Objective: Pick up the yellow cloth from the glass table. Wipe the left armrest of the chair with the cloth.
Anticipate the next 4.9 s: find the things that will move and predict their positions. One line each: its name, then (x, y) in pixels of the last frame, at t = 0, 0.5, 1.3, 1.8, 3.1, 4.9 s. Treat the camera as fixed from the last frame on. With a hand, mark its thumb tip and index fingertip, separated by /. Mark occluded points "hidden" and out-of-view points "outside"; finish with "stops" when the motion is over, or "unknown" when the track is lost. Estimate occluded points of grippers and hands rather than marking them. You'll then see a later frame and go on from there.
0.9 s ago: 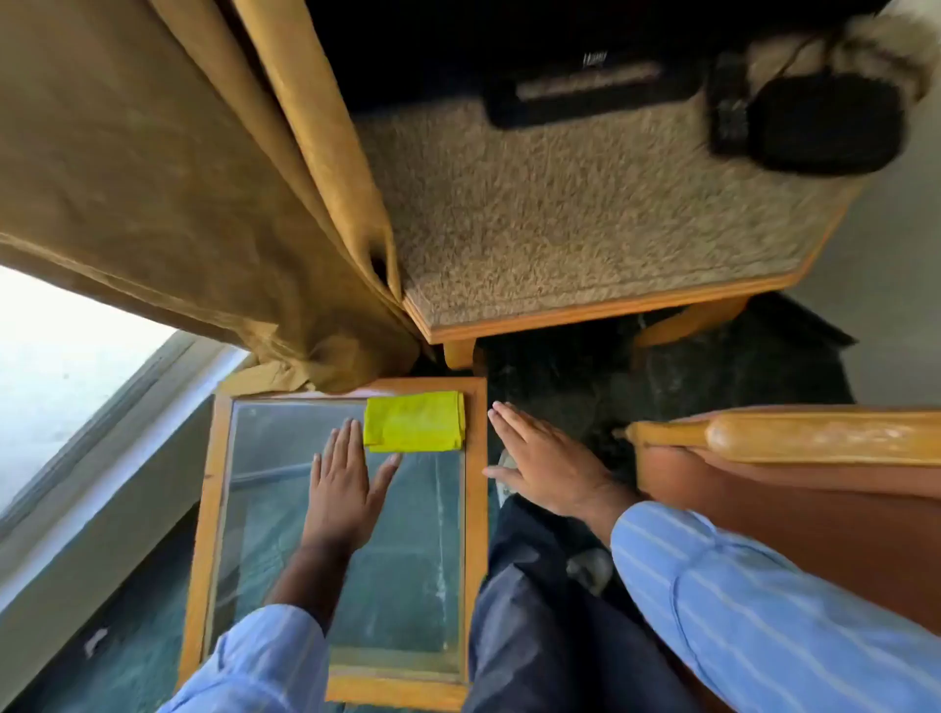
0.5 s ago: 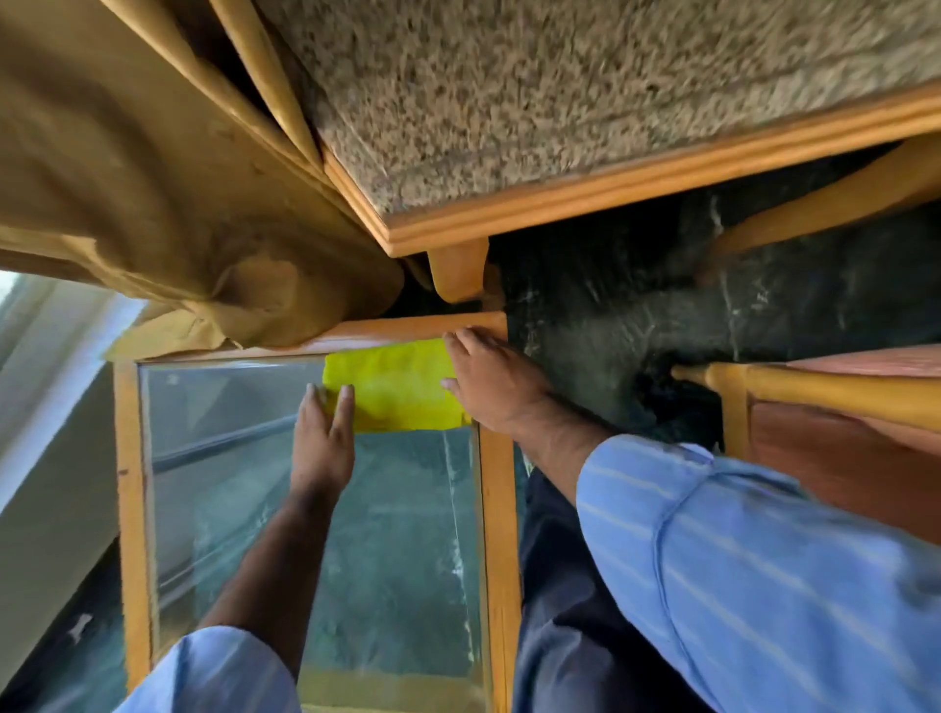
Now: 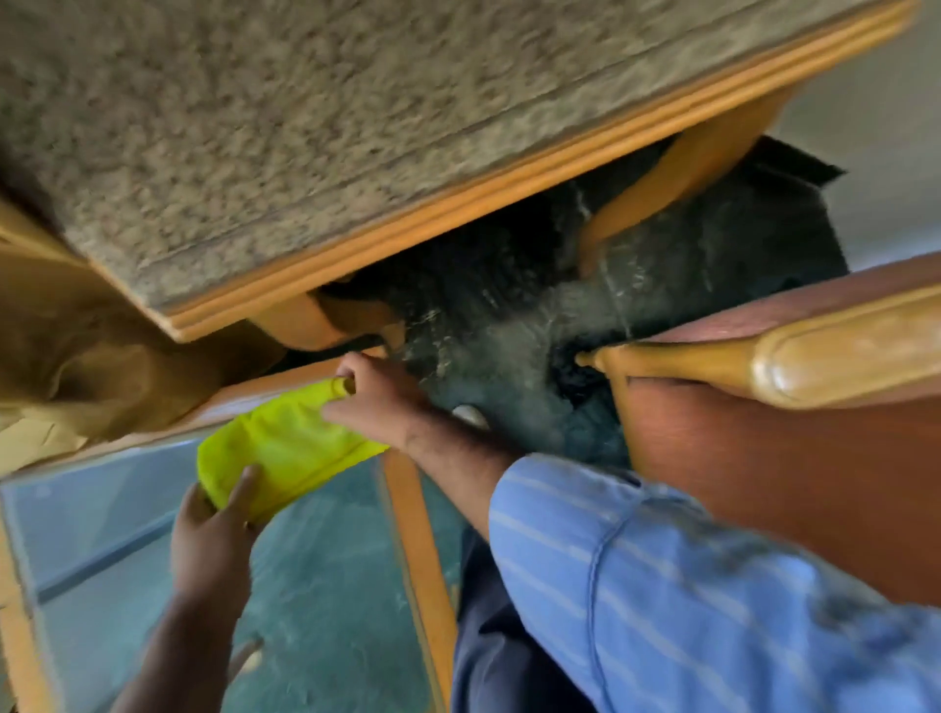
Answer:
yellow cloth: (290, 448) (811, 387) outside outside outside outside
left hand: (262, 462)/(262, 462) (639, 430)/(649, 360) outside outside outside outside
right hand: (339, 411)/(347, 384) outside outside outside outside outside

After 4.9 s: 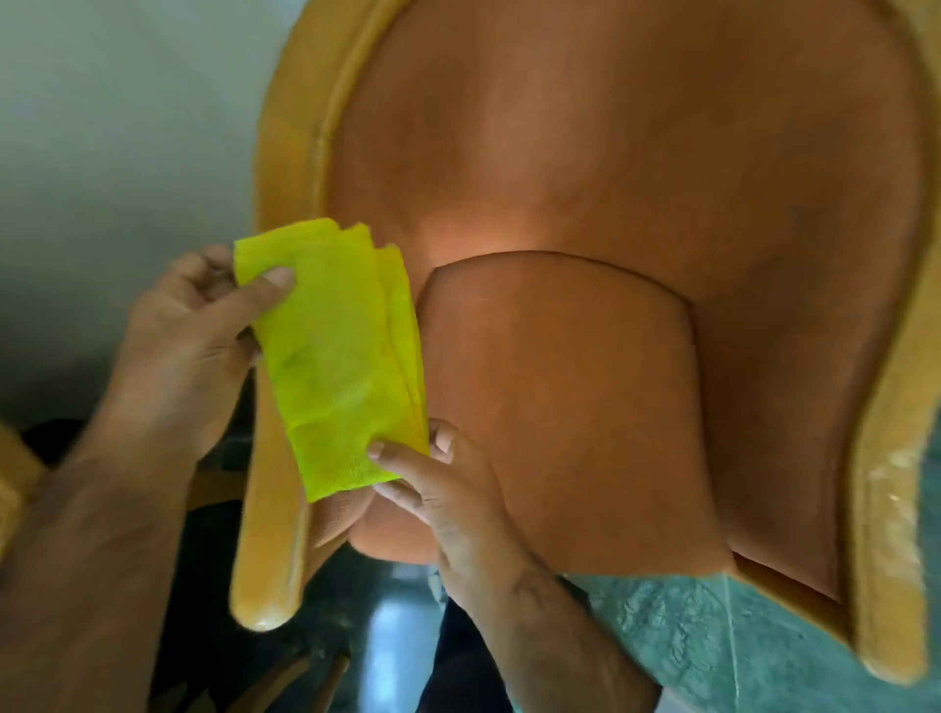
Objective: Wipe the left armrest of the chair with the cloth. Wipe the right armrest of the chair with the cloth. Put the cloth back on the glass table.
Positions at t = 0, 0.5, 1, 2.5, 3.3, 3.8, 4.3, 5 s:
yellow cloth: (338, 357) (931, 407) outside outside (923, 617) outside (678, 525) outside
left hand: (275, 301)/(266, 283) (915, 351)/(912, 300) (933, 413)/outside outside outside/(926, 407) (888, 531)/(859, 519) (572, 594)/(542, 526) outside
right hand: (376, 458)/(386, 443) outside outside (901, 384)/outside outside outside (807, 535)/(755, 468) outside

